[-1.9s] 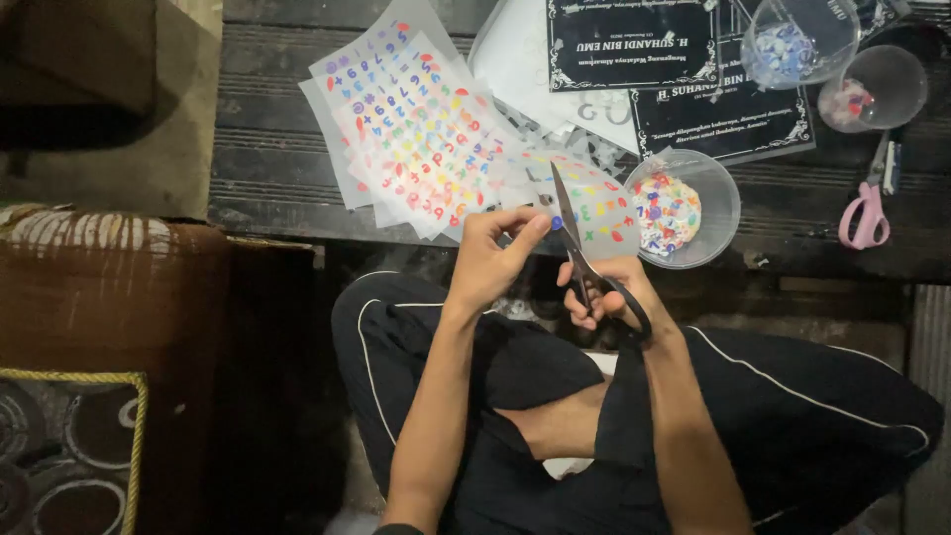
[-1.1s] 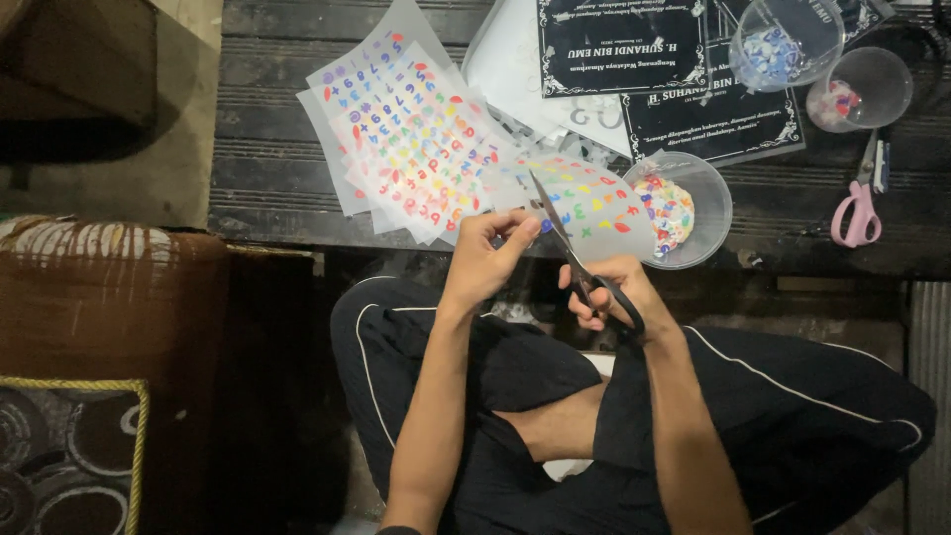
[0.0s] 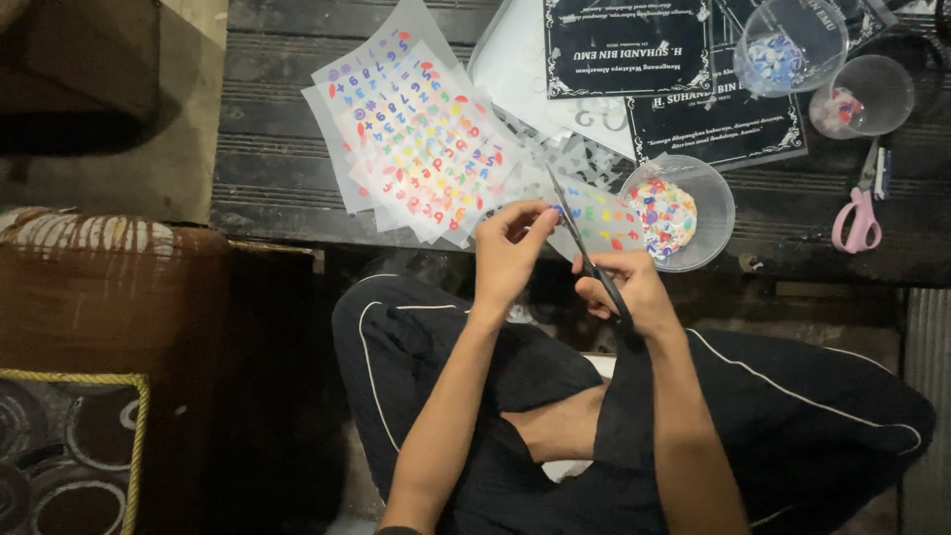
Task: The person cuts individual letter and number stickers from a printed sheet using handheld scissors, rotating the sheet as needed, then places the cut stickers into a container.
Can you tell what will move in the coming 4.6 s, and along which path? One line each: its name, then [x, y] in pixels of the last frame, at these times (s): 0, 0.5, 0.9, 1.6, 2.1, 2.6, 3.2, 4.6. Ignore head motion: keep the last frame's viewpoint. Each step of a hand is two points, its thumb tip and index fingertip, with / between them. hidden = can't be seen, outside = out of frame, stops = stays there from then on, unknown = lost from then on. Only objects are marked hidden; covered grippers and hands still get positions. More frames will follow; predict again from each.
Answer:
partly cut translucent letter sticker sheet: [588, 217] [571, 228] [571, 238] [567, 222] [555, 210] [537, 204] [543, 200] [540, 208]
left hand: [555, 213]/[553, 210] [549, 230]/[549, 238] [545, 227]/[546, 232] [534, 244]/[536, 252] [542, 229]/[545, 239] [531, 227]/[535, 238] [537, 214]/[545, 223] [537, 232]/[540, 245]
right hand: [575, 284]/[577, 275] [576, 304]/[572, 291] [579, 298]/[584, 301] [581, 306]/[587, 307] [582, 301]/[584, 297] [580, 303]/[586, 301] [575, 297]/[578, 290] [577, 297]/[588, 303]

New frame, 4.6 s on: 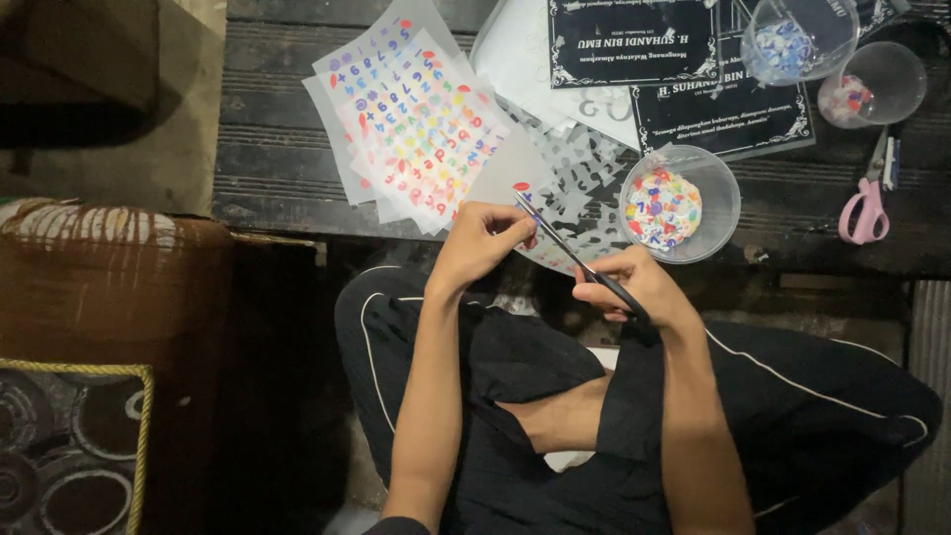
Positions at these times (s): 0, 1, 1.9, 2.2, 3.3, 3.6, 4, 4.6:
black-handled scissors: [581, 263] [573, 260] [565, 253] [571, 258] [583, 254] [581, 255] [577, 231] [615, 183]
partly cut translucent letter sticker sheet: [538, 202] [536, 192] [532, 180] [528, 182] [532, 177] [530, 199] [536, 189] [523, 174]
left hand: [535, 226]/[537, 239] [530, 208]/[532, 213] [534, 209]/[539, 212] [531, 217]/[534, 225] [539, 212]/[542, 219] [535, 213]/[536, 222] [532, 193]/[534, 196] [565, 215]/[567, 219]
right hand: [576, 291]/[587, 297] [565, 284]/[569, 287] [556, 279]/[555, 276] [568, 286]/[568, 285] [582, 283]/[579, 270] [582, 287]/[581, 279] [563, 243]/[567, 247] [573, 216]/[594, 190]

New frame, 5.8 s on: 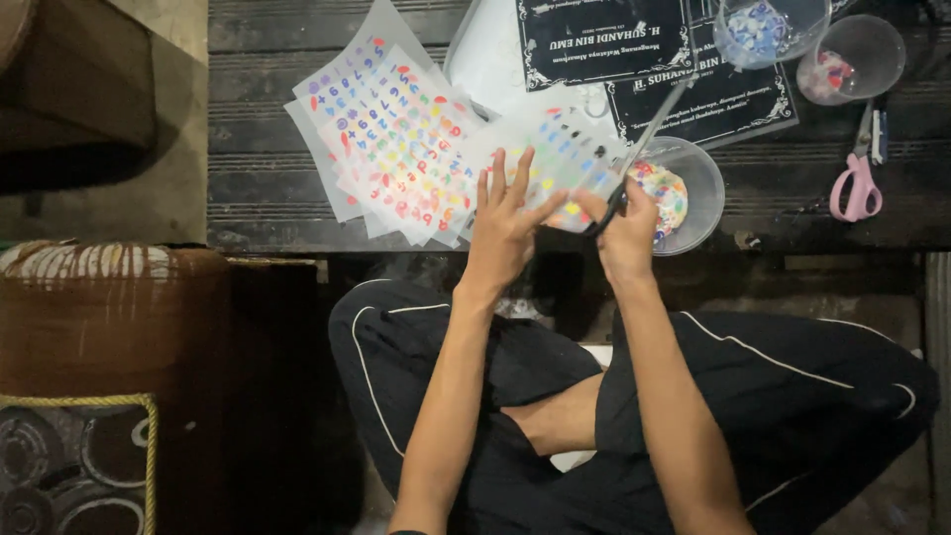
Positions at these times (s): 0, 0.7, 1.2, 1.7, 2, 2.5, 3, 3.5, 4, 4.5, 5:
black-handled scissors: [626, 174] [639, 176] [641, 191] [646, 188] [606, 193] [538, 254] [542, 253] [538, 257] [539, 261] [552, 242] [553, 241]
partly cut translucent letter sticker sheet: [547, 166] [501, 194] [540, 209] [561, 176] [472, 167] [413, 169] [451, 175] [423, 178] [456, 181] [471, 185] [465, 185]
left hand: [530, 224]/[568, 188] [484, 212]/[428, 148] [423, 226]/[471, 149] [590, 220]/[577, 221] [495, 176]/[510, 193] [443, 174]/[466, 195] [475, 184]/[480, 194] [461, 185]/[461, 185] [486, 197]/[477, 195] [520, 206]/[504, 198] [518, 204]/[504, 196]
right hand: [573, 187]/[597, 181] [666, 189]/[604, 170] [587, 179]/[619, 202] [588, 182]/[614, 173] [562, 218]/[573, 195] [537, 295]/[538, 277] [539, 298]/[532, 270] [535, 301]/[528, 269] [533, 311]/[526, 276] [545, 281]/[535, 258] [549, 280]/[538, 255]

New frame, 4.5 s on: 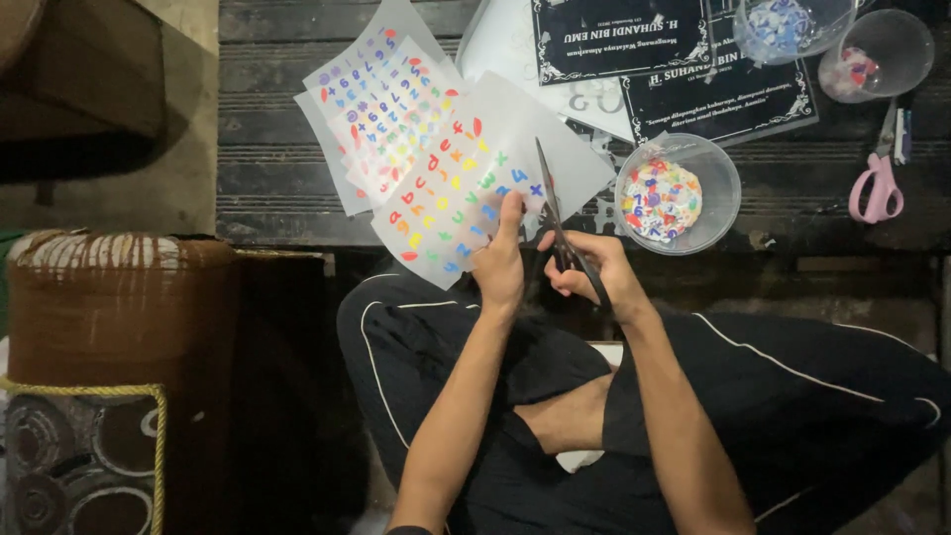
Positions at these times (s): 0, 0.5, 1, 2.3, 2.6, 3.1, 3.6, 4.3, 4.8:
partly cut translucent letter sticker sheet: [478, 178] [472, 178] [471, 180] [457, 178] [464, 179] [473, 180] [486, 177] [478, 184] [488, 167]
left hand: [528, 201]/[513, 192] [526, 199]/[512, 190] [521, 200]/[516, 194] [503, 194]/[494, 190] [508, 202]/[506, 204] [514, 197]/[516, 205] [519, 202]/[520, 207] [510, 177]/[511, 200] [543, 199]/[516, 183]
right hand: [552, 278]/[542, 254] [556, 277]/[546, 251] [556, 274]/[551, 257] [538, 282]/[531, 250] [542, 278]/[535, 254] [546, 272]/[540, 256] [549, 266]/[539, 256] [535, 270]/[539, 258] [534, 269]/[540, 252]

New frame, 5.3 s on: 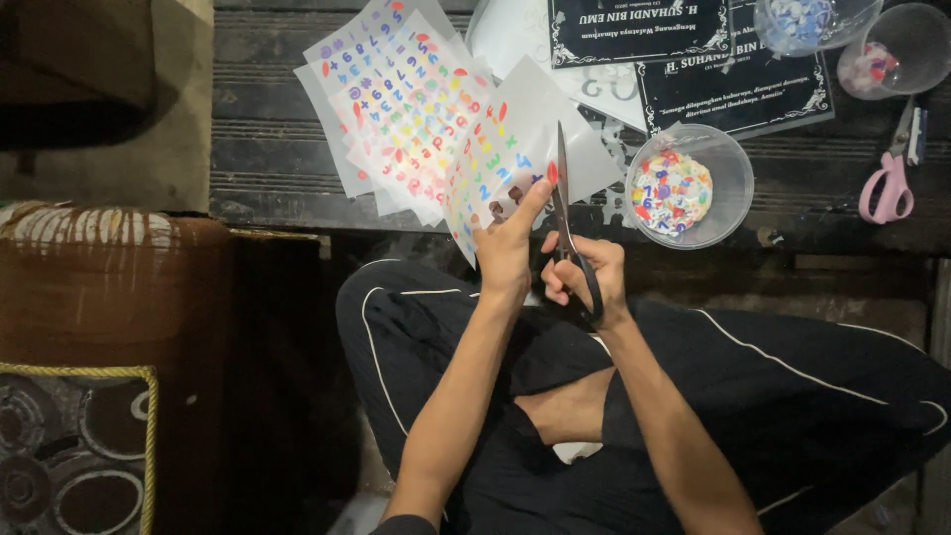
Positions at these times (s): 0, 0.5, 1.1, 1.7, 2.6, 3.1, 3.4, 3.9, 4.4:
partly cut translucent letter sticker sheet: [520, 160] [512, 150] [513, 151] [515, 151] [521, 149] [526, 153] [518, 156] [502, 152] [519, 168]
left hand: [557, 184]/[526, 174] [548, 170]/[526, 176] [550, 178]/[531, 177] [547, 177]/[530, 182] [549, 185]/[528, 189] [545, 189]/[504, 192] [541, 184]/[491, 192] [535, 181]/[533, 182] [531, 204]/[543, 204]
right hand: [554, 263]/[544, 253] [552, 263]/[544, 255] [559, 261]/[548, 255] [568, 259]/[561, 252] [581, 256]/[572, 249] [580, 258]/[576, 258] [581, 262]/[573, 256] [578, 270]/[574, 262] [573, 268]/[569, 253]

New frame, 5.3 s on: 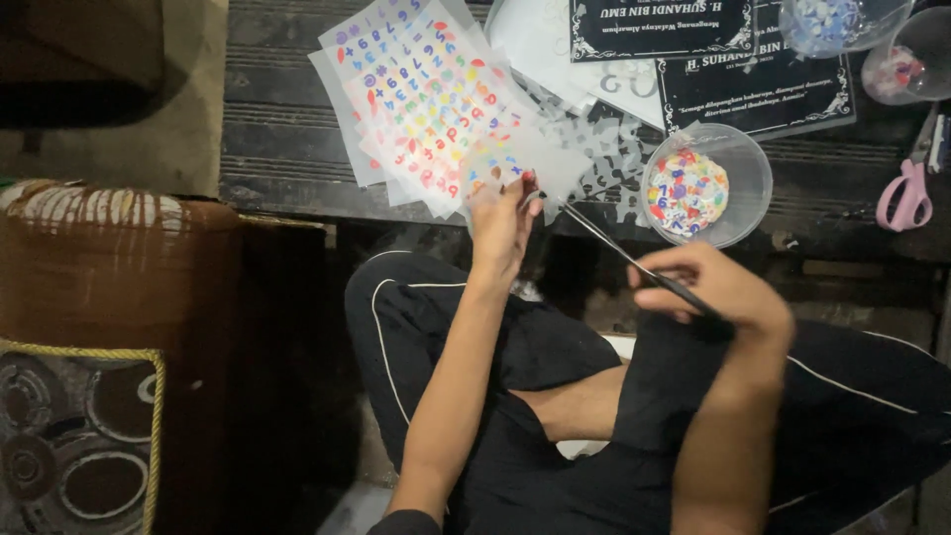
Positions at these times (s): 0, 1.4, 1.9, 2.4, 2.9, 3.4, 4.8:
black-handled scissors: [636, 265] [672, 180] [677, 213] [658, 204] [660, 205] [659, 205] [597, 221]
partly cut translucent letter sticker sheet: [517, 160] [581, 154] [576, 180] [578, 181] [576, 169] [586, 168] [593, 179]
left hand: [518, 178]/[509, 163] [598, 204]/[587, 180] [551, 187]/[541, 171] [564, 183]/[561, 176] [551, 179]/[549, 172] [545, 181]/[576, 185] [550, 179]/[552, 179]
right hand: [641, 303]/[635, 296] [602, 201]/[633, 187] [595, 270]/[622, 221] [583, 228]/[617, 209] [589, 230]/[622, 207] [588, 221]/[622, 206] [586, 263]/[598, 231]

